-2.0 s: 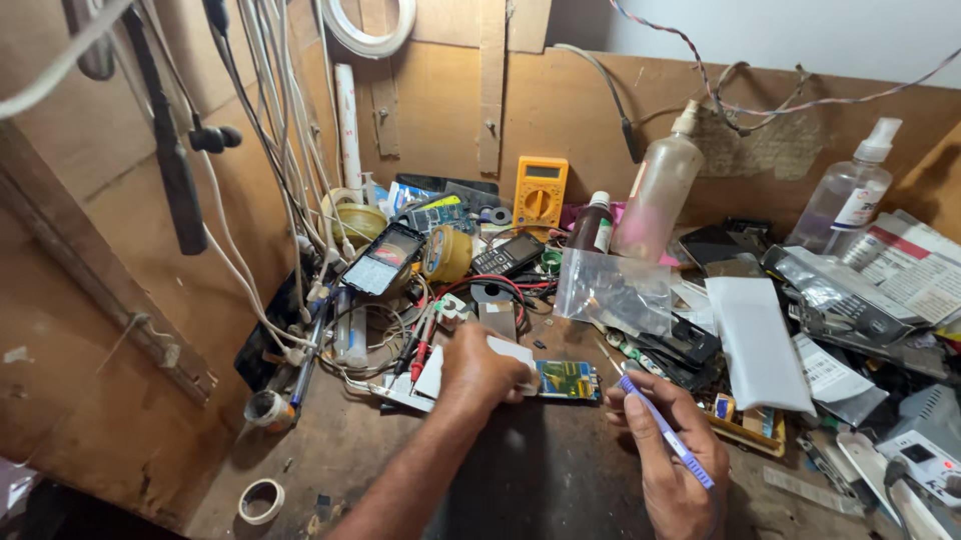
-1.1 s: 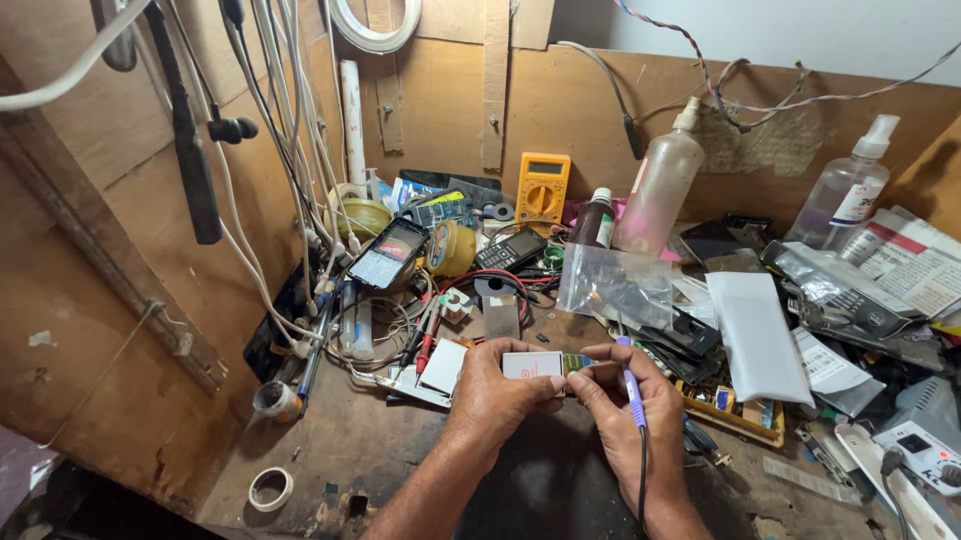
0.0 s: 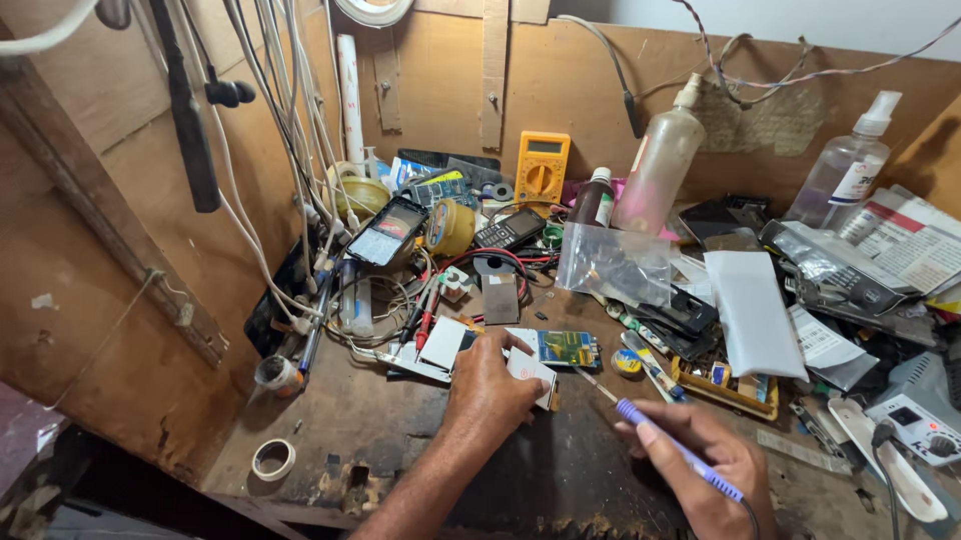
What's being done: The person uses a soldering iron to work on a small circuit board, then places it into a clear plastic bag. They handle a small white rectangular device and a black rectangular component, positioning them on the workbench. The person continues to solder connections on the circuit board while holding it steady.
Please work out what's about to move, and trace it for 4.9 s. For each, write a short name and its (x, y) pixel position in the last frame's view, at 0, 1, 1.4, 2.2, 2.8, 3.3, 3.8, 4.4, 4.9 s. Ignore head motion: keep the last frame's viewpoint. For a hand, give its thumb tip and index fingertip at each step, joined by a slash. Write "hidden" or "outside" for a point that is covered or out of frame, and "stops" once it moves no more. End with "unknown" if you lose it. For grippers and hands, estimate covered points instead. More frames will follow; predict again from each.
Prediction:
right hand: (653, 429)/(642, 402) (637, 448)/(627, 430) stops

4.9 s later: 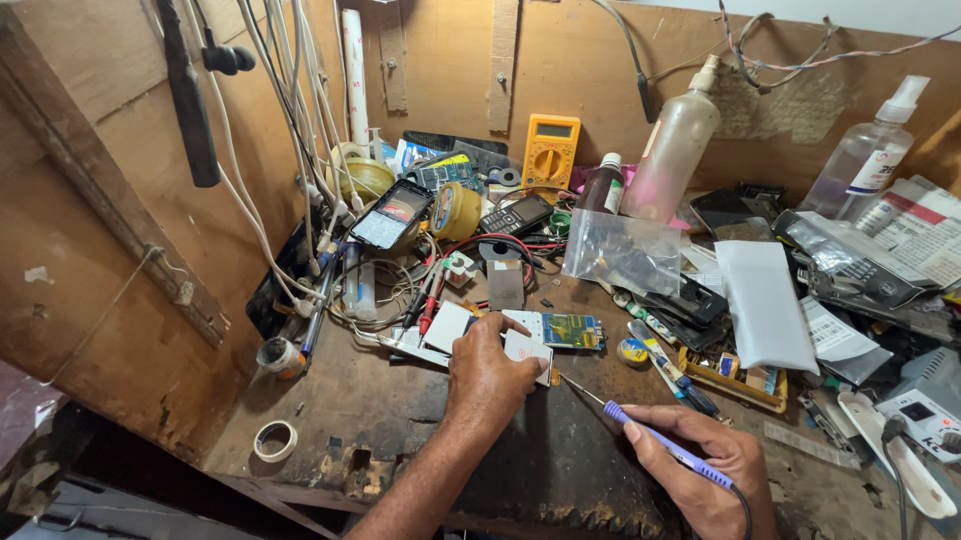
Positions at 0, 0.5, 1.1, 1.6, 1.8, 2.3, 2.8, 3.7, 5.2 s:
purple soldering iron: (646, 430) (648, 432) (645, 429) (661, 419) (670, 396) (630, 335) (616, 326) (622, 321) (625, 324)
small phone LCD screen with white back: (526, 354) (527, 355) (525, 356) (525, 358) (522, 358) (515, 356) (497, 325) (520, 320) (519, 318)
left hand: (542, 362)/(521, 340) (543, 363)/(520, 341) (544, 362)/(521, 339) (540, 362)/(524, 339) (537, 363)/(522, 335) (530, 365)/(517, 335) (518, 340)/(496, 315) (534, 336)/(517, 303) (537, 334)/(514, 325)
right hand: (636, 438)/(627, 416) (637, 437)/(629, 414) (637, 438)/(628, 413) (652, 424)/(646, 393) (655, 398)/(657, 360) (598, 353)/(593, 314) (580, 362)/(584, 327) (581, 365)/(587, 331) (580, 367)/(587, 335)

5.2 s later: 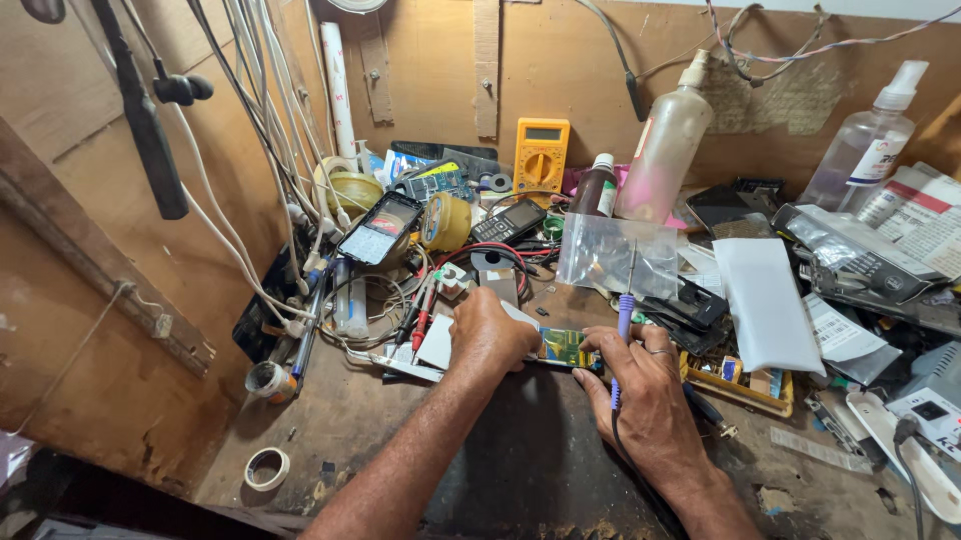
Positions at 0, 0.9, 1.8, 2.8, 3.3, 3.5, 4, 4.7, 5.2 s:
small phone LCD screen with white back: (517, 326) (517, 325) (518, 324) (519, 325) (518, 325) (517, 324) (512, 326) (532, 345) (537, 353)
left hand: (536, 342)/(512, 333) (535, 342)/(514, 336) (536, 344)/(515, 338) (535, 343)/(517, 337) (536, 344)/(515, 337) (534, 344)/(513, 335) (534, 342)/(510, 328) (561, 352)/(544, 337) (563, 361)/(540, 334)
right hand: (580, 375)/(585, 342) (578, 377)/(585, 344) (580, 377)/(588, 341) (617, 356)/(603, 310) (610, 355)/(605, 308) (606, 354)/(604, 310) (601, 354)/(602, 316) (584, 353)/(594, 335) (584, 355)/(597, 342)

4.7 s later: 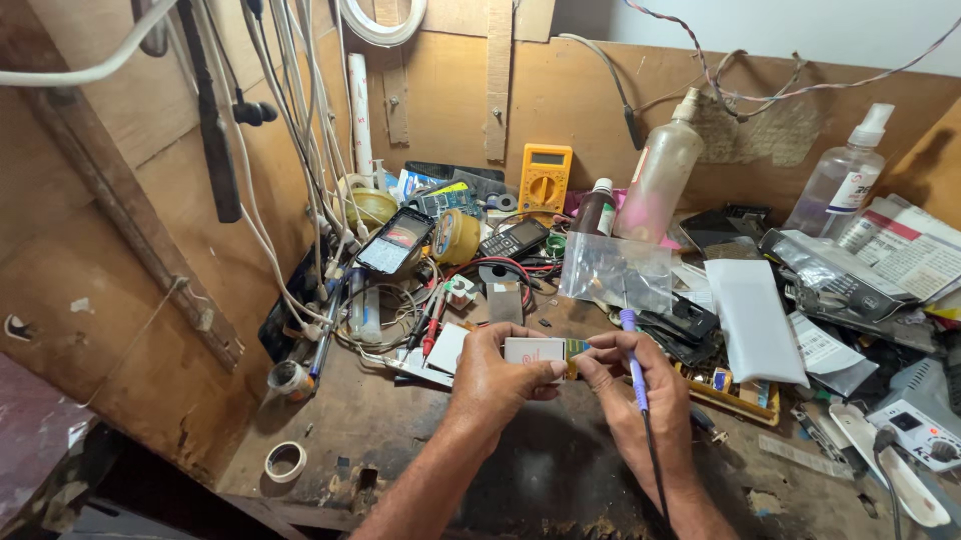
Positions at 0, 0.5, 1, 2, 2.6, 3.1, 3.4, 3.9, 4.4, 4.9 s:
purple soldering iron: (634, 354) (632, 355) (644, 354) (700, 371) (679, 447) (672, 457) stops
small phone LCD screen with white back: (535, 355) (539, 363) (535, 361) (550, 383) (540, 386) (544, 386) stops
left hand: (561, 363)/(545, 348) (563, 371)/(541, 346) (556, 365)/(538, 345) (552, 380)/(531, 357) (560, 396)/(517, 357) (557, 399)/(521, 358) (557, 393)/(522, 359) (558, 383)/(522, 353) (556, 387)/(520, 352) (558, 391)/(520, 354)
right hand: (583, 363)/(593, 346) (583, 366)/(596, 353) (594, 372)/(605, 359) (657, 358)/(656, 350) (670, 452)/(662, 427) (664, 465)/(654, 442) (661, 464)/(653, 442) stops

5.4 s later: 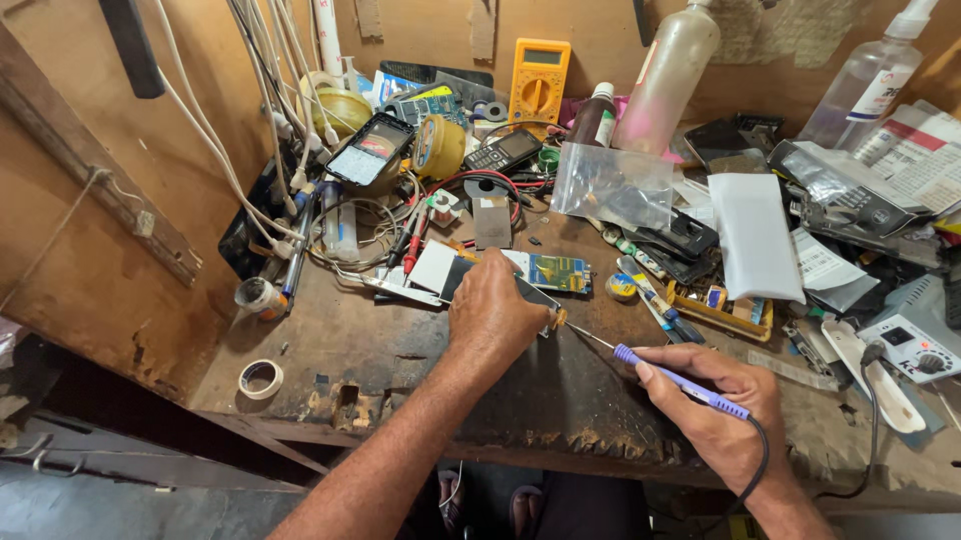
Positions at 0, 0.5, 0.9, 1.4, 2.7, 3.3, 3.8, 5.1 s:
purple soldering iron: (658, 370) (657, 369) (653, 370) (658, 371) (655, 367) (655, 368) (654, 366) (658, 306)
small phone LCD screen with white back: (533, 300) (532, 300) (532, 299) (532, 298) (531, 298) (531, 298) (531, 298) (511, 312)
left hand: (548, 314)/(509, 275) (548, 316)/(509, 274) (548, 316)/(508, 275) (548, 316)/(509, 275) (547, 316)/(509, 276) (545, 313)/(508, 274) (543, 311)/(508, 275) (518, 308)/(516, 293)
right hand: (644, 374)/(636, 351) (645, 374)/(636, 351) (645, 377)/(636, 354) (645, 377)/(637, 354) (643, 372)/(636, 348) (643, 372)/(636, 349) (644, 371)/(636, 348) (643, 305)/(642, 271)

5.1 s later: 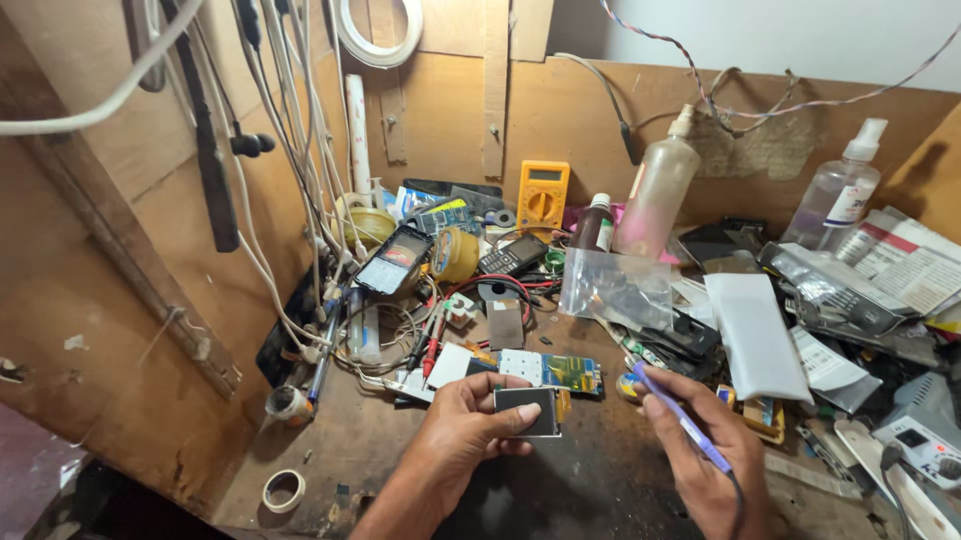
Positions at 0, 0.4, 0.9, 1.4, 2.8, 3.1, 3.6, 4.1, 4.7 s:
purple soldering iron: (670, 405) (634, 368) (607, 365) (607, 359) (621, 354) stops
small phone LCD screen with white back: (526, 411) (510, 408) (490, 373) (504, 361) (519, 351) stops
left hand: (532, 407)/(529, 391) (510, 397)/(513, 392) (479, 361)/(488, 361) (503, 357)/(499, 342) (530, 374)/(512, 349) (533, 370)/(512, 349) (535, 367)/(512, 349) (539, 367)/(518, 357) (541, 367)/(518, 354)
right hand: (654, 404)/(651, 369) (599, 383)/(593, 346) (573, 396)/(574, 353) (573, 394)/(577, 352) (572, 399)/(587, 357) stops

